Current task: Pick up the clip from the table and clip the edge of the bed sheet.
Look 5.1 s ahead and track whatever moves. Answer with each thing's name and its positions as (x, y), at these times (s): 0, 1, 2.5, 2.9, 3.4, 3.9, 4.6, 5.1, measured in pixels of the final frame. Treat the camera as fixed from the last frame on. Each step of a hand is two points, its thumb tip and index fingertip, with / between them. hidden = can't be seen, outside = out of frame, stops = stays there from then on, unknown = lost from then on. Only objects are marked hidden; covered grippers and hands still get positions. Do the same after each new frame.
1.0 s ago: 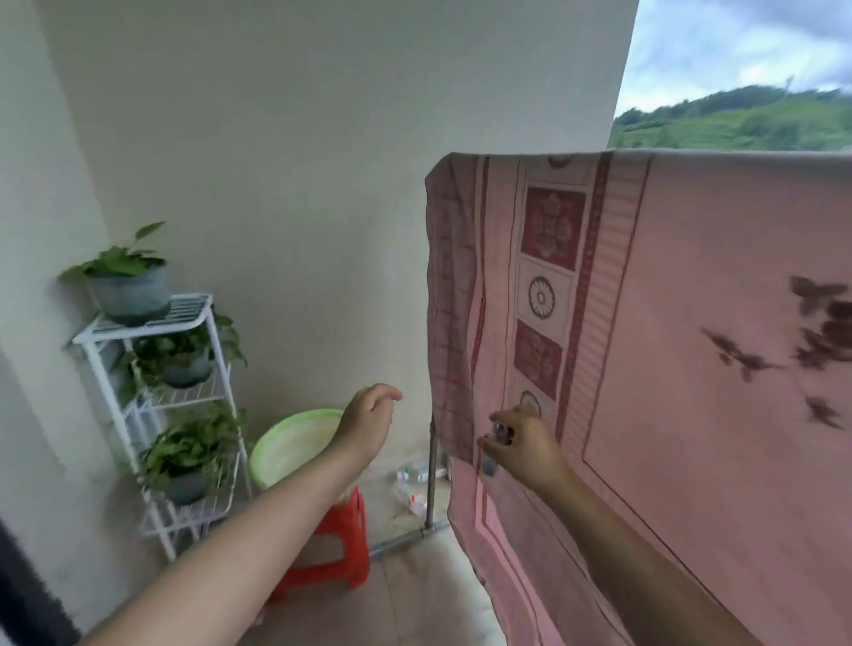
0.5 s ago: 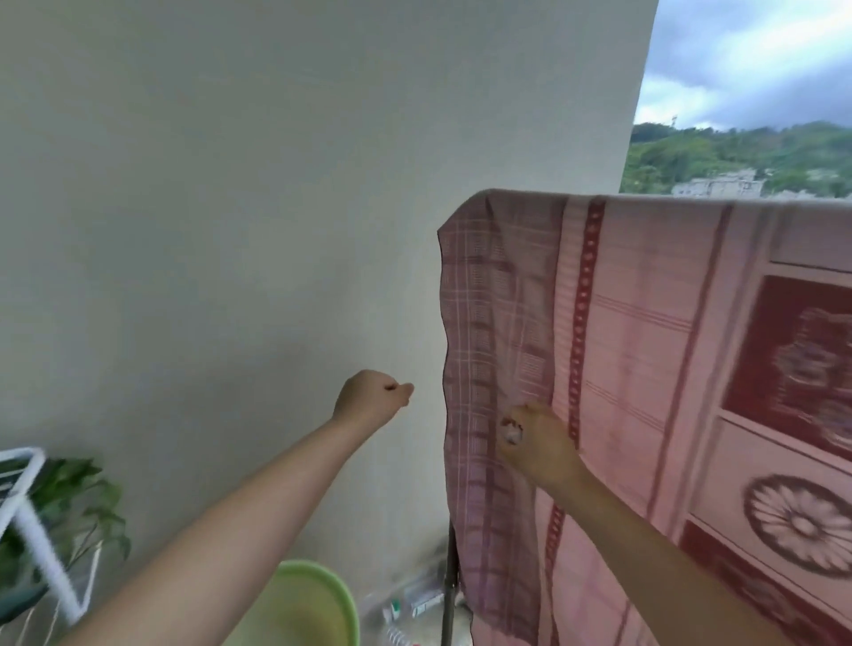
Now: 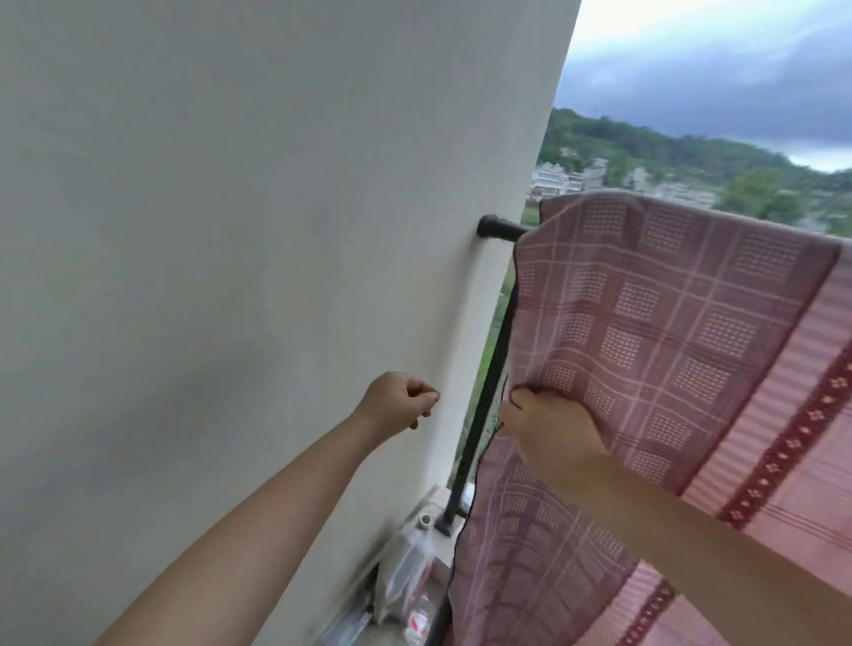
translucent plastic clip: (622, 526) (544, 446) hidden hidden hidden (530, 324) (497, 348) (496, 338)
pink patterned bed sheet: (679, 413) (705, 447) (696, 411) (658, 396) (650, 406) (659, 424) (654, 434) (645, 461)
left hand: (432, 392)/(435, 396) (495, 391)/(499, 401) (514, 363)/(521, 367) (488, 361)/(503, 365) (500, 372)/(502, 364) (495, 371)/(493, 367) (487, 368)/(487, 367) (412, 420)/(423, 404)
right hand: (526, 439)/(511, 428) (519, 419)/(507, 401) (544, 359)/(531, 344) (507, 314)/(487, 307) (505, 320)/(496, 316) (499, 323)/(499, 304) (477, 329)/(459, 336) (474, 373)/(442, 366)

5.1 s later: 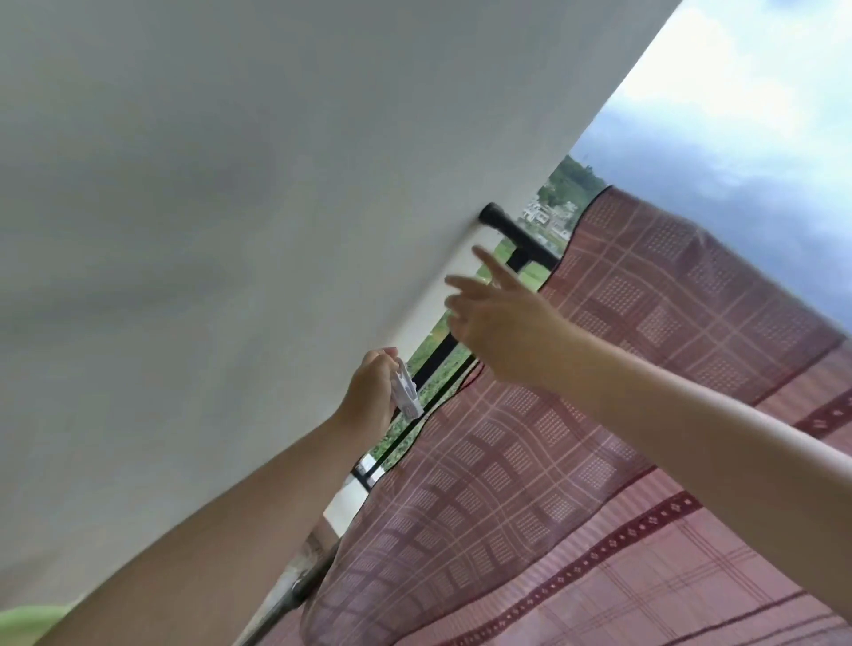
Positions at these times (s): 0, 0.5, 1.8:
translucent plastic clip: (405, 390) (351, 444) (399, 441)
pink patterned bed sheet: (619, 466) (540, 458) (549, 460)
left hand: (393, 367)/(409, 355) (348, 432)/(346, 412) (393, 444)/(383, 405)
right hand: (484, 341)/(451, 324) (441, 424)/(456, 411) (457, 440)/(450, 440)

